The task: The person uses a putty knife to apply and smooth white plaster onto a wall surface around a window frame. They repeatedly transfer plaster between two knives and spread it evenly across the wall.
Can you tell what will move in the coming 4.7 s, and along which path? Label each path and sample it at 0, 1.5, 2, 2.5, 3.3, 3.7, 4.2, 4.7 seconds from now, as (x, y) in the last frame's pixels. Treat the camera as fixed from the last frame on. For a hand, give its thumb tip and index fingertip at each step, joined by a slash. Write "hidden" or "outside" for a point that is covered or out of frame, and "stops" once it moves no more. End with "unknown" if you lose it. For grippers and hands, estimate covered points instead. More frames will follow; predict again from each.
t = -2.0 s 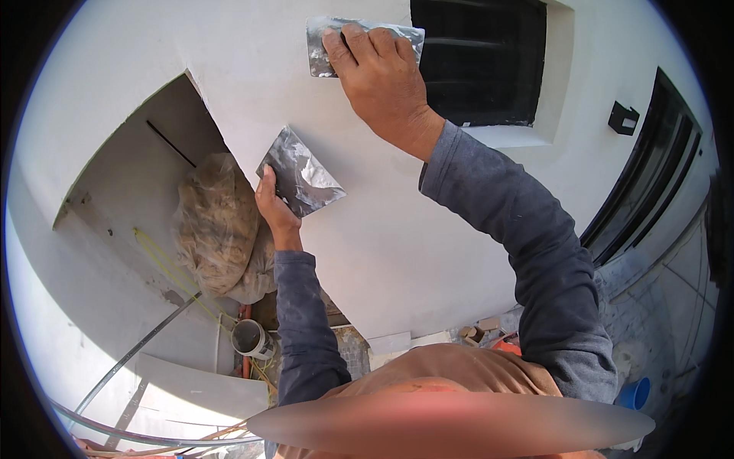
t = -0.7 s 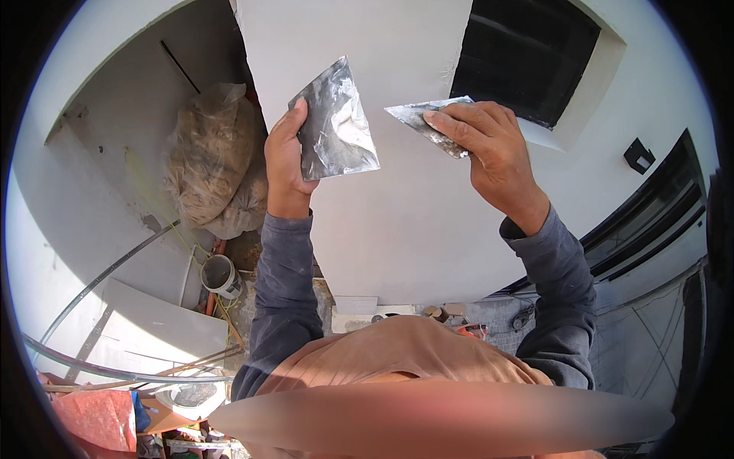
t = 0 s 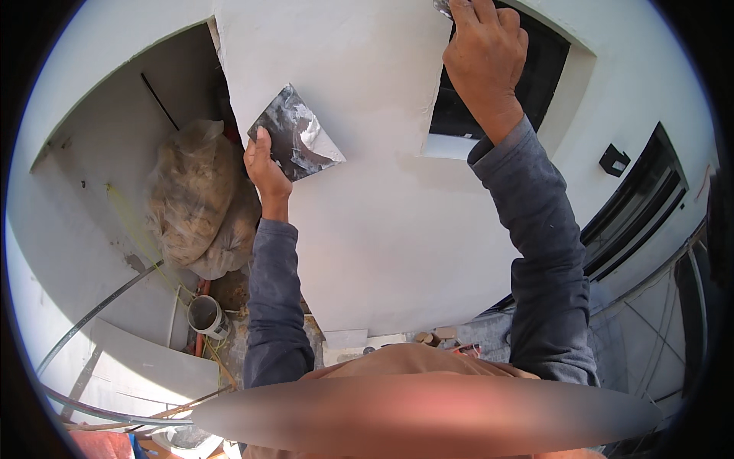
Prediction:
plaster-smeared metal putty knife: (450, 6) (388, 65) (436, 11) (433, 31) (398, 21) (381, 17) (384, 13) (374, 57)
right hand: (456, 21)/outside (380, 76)/(364, 50) (446, 7)/outside (432, 45)/(419, 17) (399, 13)/outside (367, 11)/outside (394, 16)/outside (358, 67)/(353, 43)

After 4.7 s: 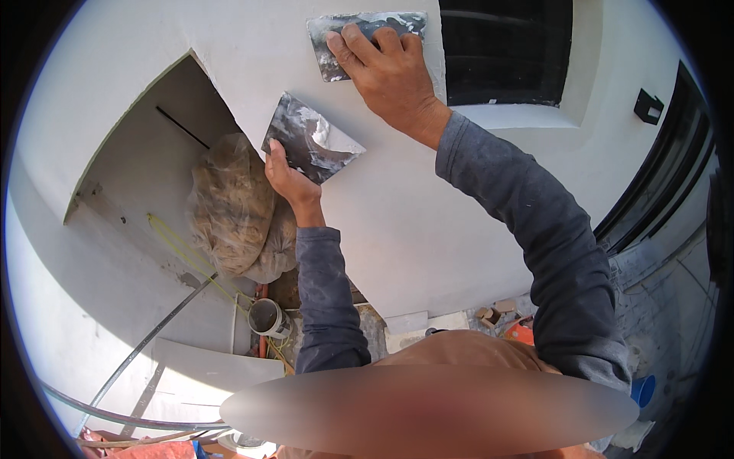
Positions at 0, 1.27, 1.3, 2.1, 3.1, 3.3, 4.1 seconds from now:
plaster-smeared metal putty knife: (311, 139) (310, 142) (311, 142) (310, 140) (376, 174) (370, 197) (353, 161)
plaster-smeared metal putty knife: (366, 45) hidden hidden hidden (424, 200) (434, 208) outside
left hand: (270, 144)/(285, 134) (270, 148)/(285, 137) (270, 147)/(285, 137) (269, 145)/(283, 135) (340, 173)/(360, 160) (348, 183)/(371, 172) (314, 155)/(329, 142)
right hand: (352, 59)/(339, 36) outside outside outside (436, 221)/(419, 191) (457, 223)/(427, 210) outside

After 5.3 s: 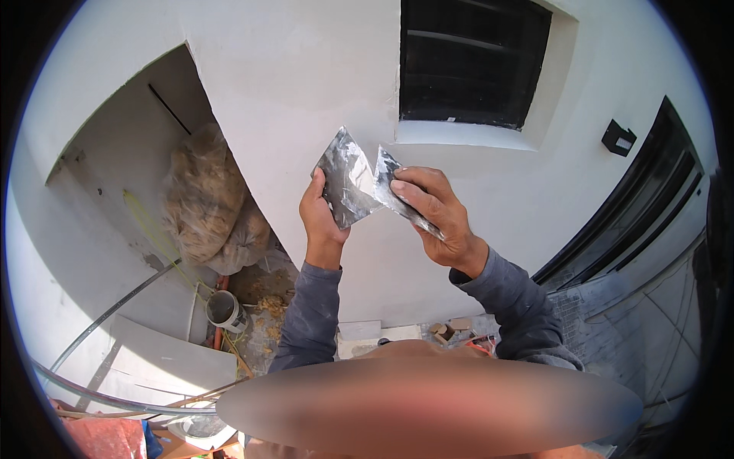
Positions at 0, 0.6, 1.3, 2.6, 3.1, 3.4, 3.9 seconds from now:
plaster-smeared metal putty knife: (346, 179) (292, 163) (293, 166) (298, 176) (300, 173) (300, 174) hidden
plaster-smeared metal putty knife: (404, 193) (429, 1) (375, 12) (462, 22) (443, 19) (434, 17) hidden
left hand: (309, 169)/(327, 157) (259, 158)/(270, 149) (261, 161)/(275, 154) (273, 157)/(293, 145) stops
right hand: (411, 207)/(396, 180) (428, 10)/outside (358, 14)/outside (456, 31)/(455, 18) outside (426, 1)/outside outside

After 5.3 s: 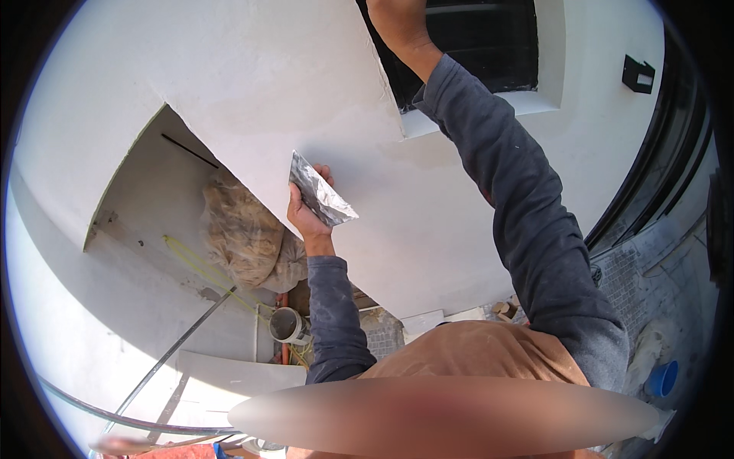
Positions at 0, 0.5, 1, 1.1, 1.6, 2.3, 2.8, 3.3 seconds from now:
plaster-smeared metal putty knife: (320, 192) (319, 192) (313, 193) (313, 195) (320, 191) (426, 259) (410, 272) (421, 280)
plaster-smeared metal putty knife: hidden hidden (395, 12) (394, 25) (473, 105) (472, 248) (480, 237) (481, 270)
left hand: (286, 185)/(304, 166) (286, 185)/(304, 165) (285, 186)/(300, 167) (283, 187)/(301, 168) (291, 183)/(308, 169) (421, 280)/(425, 262) (388, 266)/(399, 258) (401, 277)/(411, 269)
right hand: outside outside (385, 10)/outside (393, 35)/(383, 21) (467, 133)/(460, 116) (479, 247)/(474, 238) (486, 249)/(482, 236) (494, 283)/(476, 272)

